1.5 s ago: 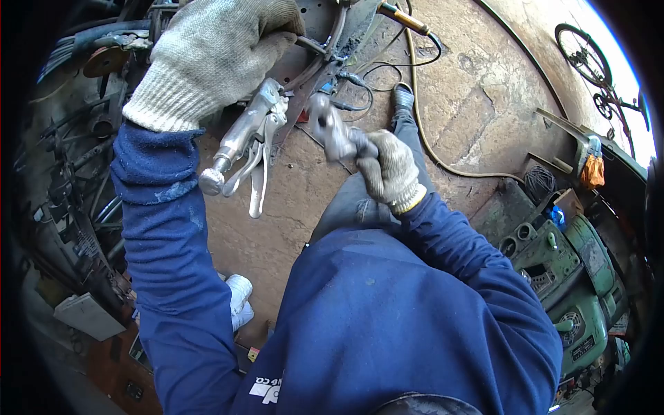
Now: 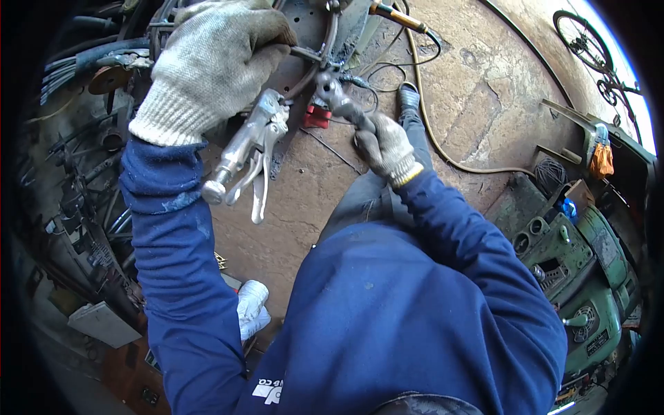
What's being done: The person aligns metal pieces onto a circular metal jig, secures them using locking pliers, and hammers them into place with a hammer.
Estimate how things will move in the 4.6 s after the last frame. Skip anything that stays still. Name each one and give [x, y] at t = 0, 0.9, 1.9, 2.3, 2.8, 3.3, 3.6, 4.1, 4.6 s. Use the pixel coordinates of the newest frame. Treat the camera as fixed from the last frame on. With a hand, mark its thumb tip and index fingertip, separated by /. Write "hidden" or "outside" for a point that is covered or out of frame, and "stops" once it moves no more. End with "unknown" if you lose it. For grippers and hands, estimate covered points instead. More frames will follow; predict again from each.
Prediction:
ball-peen hammer: [343, 105] [338, 128] [395, 82] [440, 86] [472, 60] outside outside hidden hidden
left hand: [277, 45]/[283, 35] [280, 45]/[283, 36] [278, 45]/[284, 35] [276, 48]/[280, 36] [278, 54]/[279, 45] [272, 60]/[274, 40] [271, 47]/[272, 35] [267, 56]/[275, 46] [270, 52]/[279, 39]
right hand: [355, 138]/[357, 125] [351, 150]/[356, 133] [381, 119]/[377, 116] [436, 116]/[432, 124] [467, 81]/[467, 95] outside outside [433, 43]/[427, 29] [382, 46]/[379, 35]

